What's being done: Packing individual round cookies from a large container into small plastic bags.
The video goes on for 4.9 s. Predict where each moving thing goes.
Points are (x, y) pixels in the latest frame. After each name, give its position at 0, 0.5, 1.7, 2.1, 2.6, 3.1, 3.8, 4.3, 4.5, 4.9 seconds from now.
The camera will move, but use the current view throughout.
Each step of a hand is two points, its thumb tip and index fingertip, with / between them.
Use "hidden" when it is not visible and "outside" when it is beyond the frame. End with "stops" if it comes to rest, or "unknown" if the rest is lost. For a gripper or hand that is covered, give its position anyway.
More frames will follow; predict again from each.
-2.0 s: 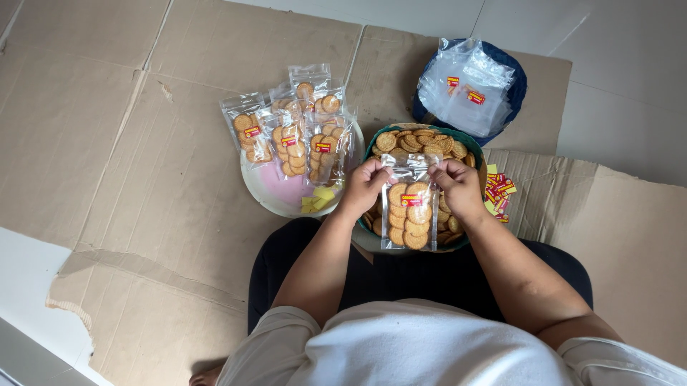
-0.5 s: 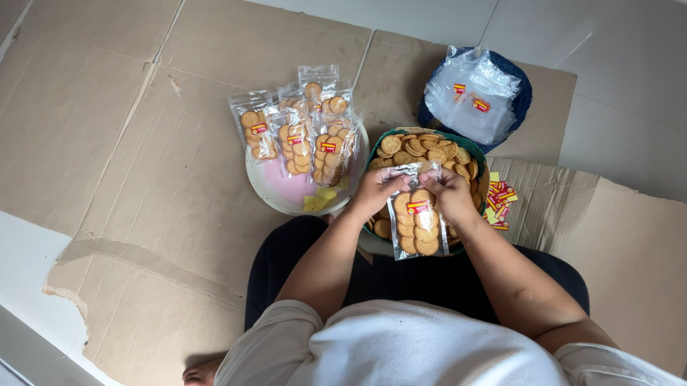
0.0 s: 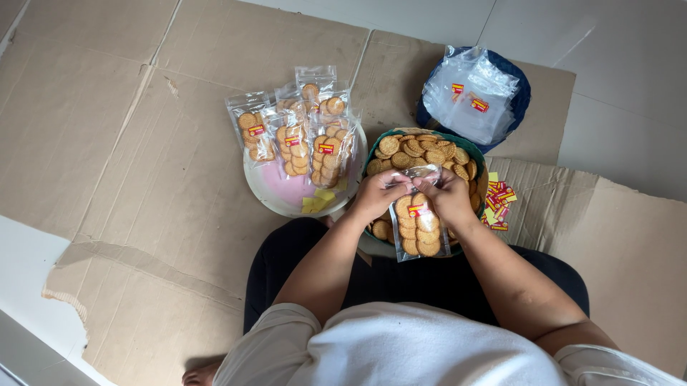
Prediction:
clear zip bag full of cookies: (419, 213) (419, 210) (418, 209) (412, 204) (414, 189) (253, 142) (261, 136) (266, 143) stops
left hand: (409, 190)/(411, 181) (414, 185)/(415, 180) (406, 180)/(410, 180) (406, 173)/(410, 172) (401, 197)/(404, 181) (249, 155)/(243, 147) (261, 145)/(241, 135) (227, 138)/(215, 136) (235, 138)/(232, 124) (434, 191)/(445, 178)
right hand: (411, 183)/(420, 185) (416, 175)/(422, 180) (428, 172)/(426, 184) (436, 167)/(432, 179) (453, 161)/(449, 166) (452, 162)/(446, 159) (447, 163)/(441, 162) (466, 151)/(464, 149) (504, 133)/(504, 143) (487, 149)/(492, 141)

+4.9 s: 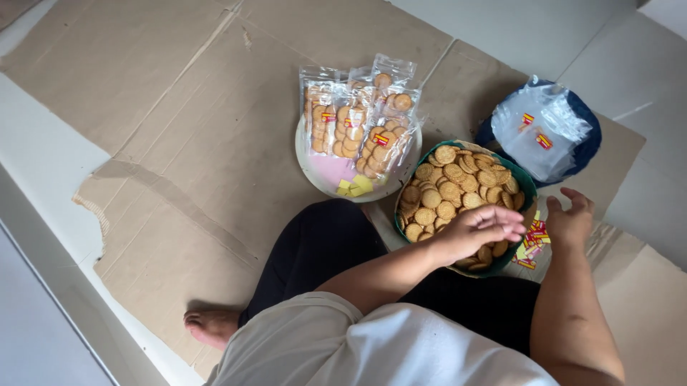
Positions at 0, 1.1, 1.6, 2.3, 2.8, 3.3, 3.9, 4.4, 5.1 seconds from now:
clear zip bag with red and yellow label: hidden (551, 154) (564, 160) (558, 162) (626, 169) (489, 196) (474, 209) (489, 231) (486, 243)
left hand: (507, 232)/(520, 222) (482, 197)/(485, 191) (487, 199)/(489, 193) (491, 199)/(494, 194) (489, 203)/(495, 199) (463, 170)/(493, 182) (462, 172)/(499, 176) (481, 203)/(523, 197) (490, 231)/(529, 226)
right hand: (553, 201)/(561, 194) (536, 176)/(538, 176) (548, 188)/(549, 181) (535, 181)/(546, 171) (635, 188)/(627, 180) (499, 236)/(511, 232) (466, 263)/(460, 245) (502, 219)/(551, 177) (524, 241)/(531, 238)

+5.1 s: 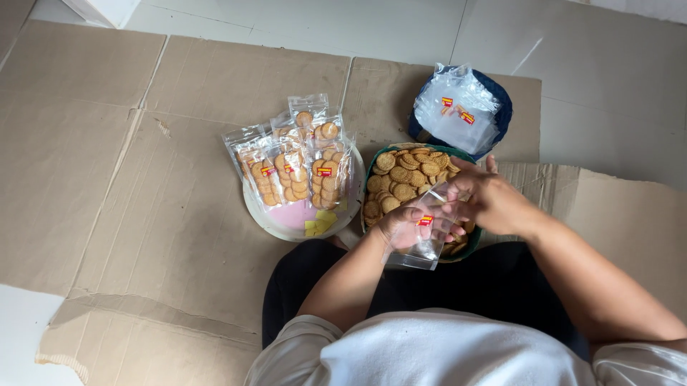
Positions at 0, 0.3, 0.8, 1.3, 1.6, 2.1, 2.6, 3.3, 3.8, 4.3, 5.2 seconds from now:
clear zip bag with red and yellow label: (423, 226) (434, 219) (430, 215) (407, 178) (385, 170) (388, 172) (419, 198) (435, 213) (432, 208) (407, 183) (427, 205)
round golden cookie: hidden hidden hidden hidden hidden hidden (471, 140) (435, 195) (424, 191) (394, 172) (420, 191)
left hand: (420, 214)/(451, 196) (420, 221)/(455, 200) (431, 203)/(446, 185) (390, 170)/(408, 159) (365, 161)/(386, 154) (369, 164)/(391, 155) (404, 182)/(426, 181) (438, 215)/(437, 198) (434, 206)/(428, 192) (405, 185)/(403, 171) (429, 203)/(425, 187)
right hand: (451, 211)/(455, 206) (467, 206)/(468, 200) (455, 195)/(464, 198) (451, 136)/(445, 114) (422, 186)/(421, 180) (400, 219)/(400, 215) (482, 144)/(499, 125) (447, 172)/(444, 179) (439, 191)/(437, 188) (456, 130)/(452, 126) (463, 149)/(477, 140)

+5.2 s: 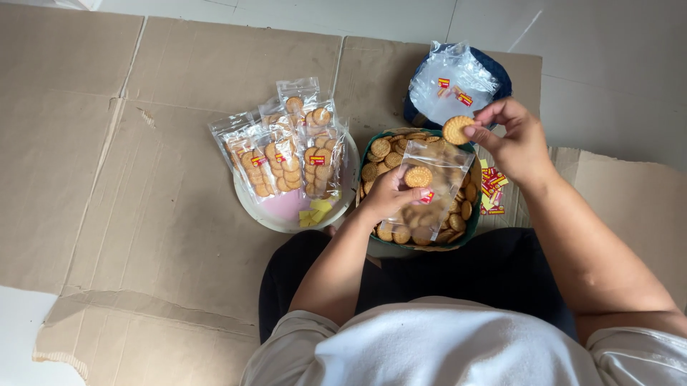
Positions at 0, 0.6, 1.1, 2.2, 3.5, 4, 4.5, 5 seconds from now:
clear zip bag with red and yellow label: (425, 191) (427, 192) (426, 195) (428, 208) (423, 198) (397, 174) (405, 181) (413, 187)
round golden cookie: (418, 177) (420, 179) (418, 176) (420, 192) (411, 186) (383, 166) (392, 173) (400, 180)
round golden cookie: (458, 130) (453, 146) (436, 177) (442, 192) (434, 188) (408, 166) (415, 176) (421, 185)
left hand: (427, 189)/(423, 172) (429, 192)/(427, 172) (426, 187)/(424, 174) (428, 207)/(432, 177) (425, 199)/(424, 178) (400, 173)/(396, 148) (408, 182)/(406, 156) (412, 192)/(415, 164)
right hand: (463, 132)/(478, 123) (460, 144)/(466, 136) (444, 183)/(442, 171) (439, 191)/(437, 187) (441, 177)/(431, 179) (432, 143)/(424, 122) (435, 194)/(440, 171) (465, 129)/(479, 120)

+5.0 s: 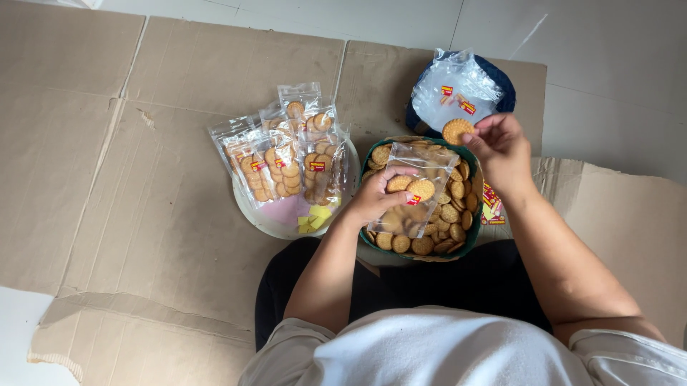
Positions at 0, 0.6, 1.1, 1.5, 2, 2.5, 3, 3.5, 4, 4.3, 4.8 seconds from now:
clear zip bag with red and yellow label: (412, 192) (420, 204) (414, 201) (390, 180) (404, 191) (409, 199) (410, 204) (409, 205) (408, 205) (400, 194) (396, 186)
round golden cookie: (399, 184) (408, 194) hidden hidden hidden hidden hidden hidden (398, 210) (389, 207) (382, 202)
round golden cookie: (421, 190) (431, 202) (427, 199) (400, 173) (414, 188) (422, 198) (422, 203) (423, 208) (418, 209) (408, 202) (399, 196)
round golden cookie: (458, 132) (426, 181) (409, 177) (379, 159) (397, 170) (407, 180) (410, 182) (411, 182) (407, 184) (397, 178) (385, 171)
round golden cookie: hidden hidden hidden hidden hidden (440, 150) (434, 184) (429, 191) (427, 191) (416, 187) (406, 179)
left hand: (412, 197)/(415, 169) (420, 208)/(424, 186) (418, 189)/(418, 178) (387, 167)/(386, 159) (407, 182)/(406, 174) (416, 194)/(414, 185) (421, 199)/(418, 188) (421, 208)/(419, 190) (420, 202)/(419, 185) (410, 194)/(408, 172) (398, 185)/(396, 164)
right hand: (465, 135)/(479, 126) (440, 174)/(438, 169) (422, 157)/(416, 159) (427, 177)/(427, 174) (447, 174)/(450, 172) (448, 154)/(456, 143) (440, 178)/(440, 174) (429, 190)/(430, 176) (430, 186)/(431, 182) (427, 168)/(421, 163) (440, 183)/(433, 161)

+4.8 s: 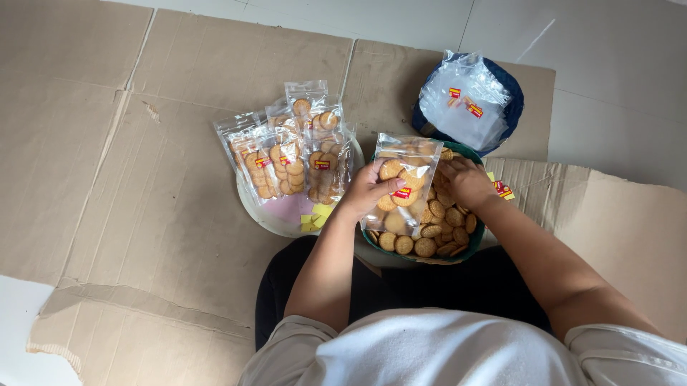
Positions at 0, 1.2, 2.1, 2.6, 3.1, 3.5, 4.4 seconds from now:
clear zip bag with red and yellow label: (401, 187) (406, 193) (413, 208) (415, 205) (416, 202) (411, 192) (409, 196)
round golden cookie: (388, 202) (390, 205) (397, 218) (401, 218) (403, 216) hidden hidden
round golden cookie: (405, 196) (408, 202) (417, 218) (421, 214) (422, 213) (416, 208) (412, 211)
round golden cookie: (391, 170) (401, 178) (409, 192) (408, 187) (409, 189) hidden hidden
round golden cookie: (412, 179) (418, 188) (430, 205) (432, 200) (431, 199) (423, 191) (420, 196)
round golden cookie: hidden (463, 162) (427, 185) (424, 174) (422, 179) (406, 169) (406, 174)
left hand: (404, 185)/(402, 164) (414, 196)/(413, 172) (424, 211)/(425, 189) (423, 195)/(423, 181) (430, 199)/(427, 183) (416, 186)/(413, 170) (413, 191)/(412, 174)
right hand: (444, 185)/(438, 162) (474, 158)/(470, 155) (437, 174)/(437, 179) (432, 183)/(436, 172) (433, 180)/(431, 171) (426, 155)/(422, 145) (464, 145)/(473, 134)

